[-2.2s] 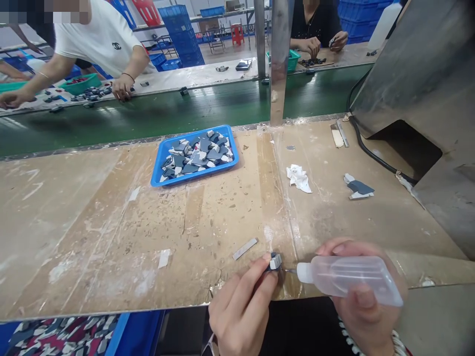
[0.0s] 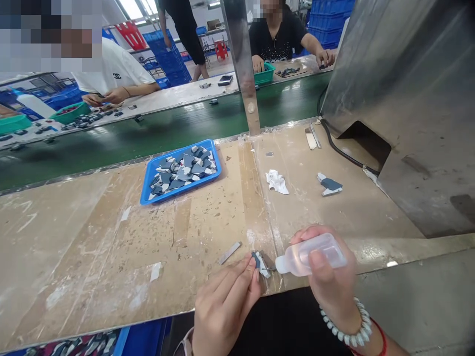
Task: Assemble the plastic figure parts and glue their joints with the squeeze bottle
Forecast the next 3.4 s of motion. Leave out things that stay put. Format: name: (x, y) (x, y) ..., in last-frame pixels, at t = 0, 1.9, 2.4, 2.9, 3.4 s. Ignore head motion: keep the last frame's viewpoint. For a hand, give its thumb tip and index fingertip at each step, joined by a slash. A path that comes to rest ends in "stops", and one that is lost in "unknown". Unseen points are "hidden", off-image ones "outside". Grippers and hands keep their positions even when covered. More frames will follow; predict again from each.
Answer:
translucent glue squeeze bottle: (312, 255) hidden (316, 223) (313, 239) (313, 239)
blue-gray and white plastic figure part: (260, 264) hidden hidden outside outside

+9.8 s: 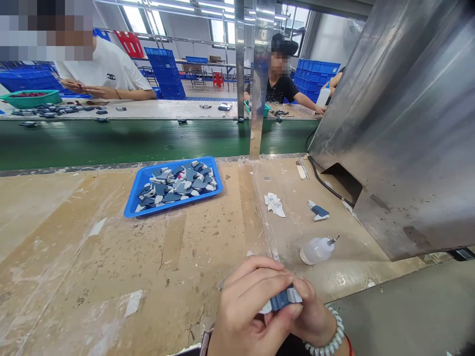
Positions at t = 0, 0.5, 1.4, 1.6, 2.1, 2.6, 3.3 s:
blue-gray and white plastic figure part: (282, 300) (280, 298) (280, 300) (281, 299) (282, 298) (285, 307) (277, 309)
left hand: (297, 309)/(299, 289) (298, 307)/(299, 287) (305, 312)/(299, 288) (306, 316)/(300, 291) (302, 309)/(297, 288) (308, 324)/(302, 296) (308, 334)/(301, 299)
right hand: (293, 281)/(271, 304) (292, 281)/(272, 300) (291, 282)/(272, 306) (290, 278)/(271, 307) (290, 277)/(274, 308) (287, 288)/(269, 299) (284, 307)/(269, 321)

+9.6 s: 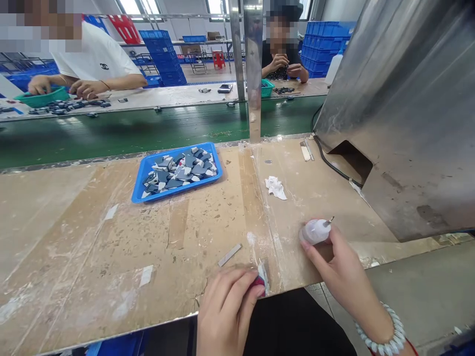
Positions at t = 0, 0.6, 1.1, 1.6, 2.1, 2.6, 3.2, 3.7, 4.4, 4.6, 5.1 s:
translucent glue squeeze bottle: (315, 232) (327, 239) (324, 223) (327, 244) (312, 261) (304, 266) (328, 260) (324, 261) (325, 264) (321, 270) (318, 271)
blue-gray and white plastic figure part: (261, 278) (259, 286) (257, 269) (258, 270) (258, 272) (258, 273) (254, 273) (265, 273) (266, 269) stops
left hand: (252, 286)/(258, 279) (251, 297)/(260, 303) (250, 286)/(259, 281) (252, 284)/(260, 285) (252, 291)/(262, 288) (251, 294)/(262, 291) (248, 295)/(261, 291) (262, 286)/(269, 275) (256, 274)/(259, 282) (256, 273)/(259, 282) (253, 268)/(257, 281)
right hand: (304, 241)/(307, 227) (328, 249)/(330, 224) (343, 219)/(326, 214) (325, 251)/(319, 239) (302, 269)/(313, 256) (303, 278)/(309, 260) (332, 257)/(330, 250) (312, 259)/(321, 250) (298, 268)/(316, 254) (292, 279)/(311, 260) (296, 275)/(309, 257)

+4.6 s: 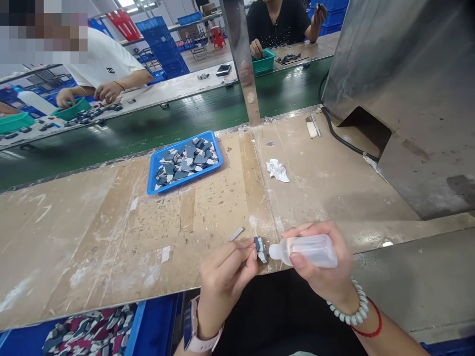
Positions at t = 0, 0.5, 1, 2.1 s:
translucent glue squeeze bottle: (306, 251) (301, 253) (311, 249) (292, 234)
blue-gray and white plastic figure part: (260, 249) (258, 248) (258, 250) (279, 333)
left hand: (254, 253)/(256, 260) (250, 248)/(254, 260) (251, 252)/(255, 261) outside/(263, 315)
right hand: (283, 259)/(304, 241) (287, 255)/(301, 238) (298, 243)/(310, 231) (320, 346)/(271, 311)

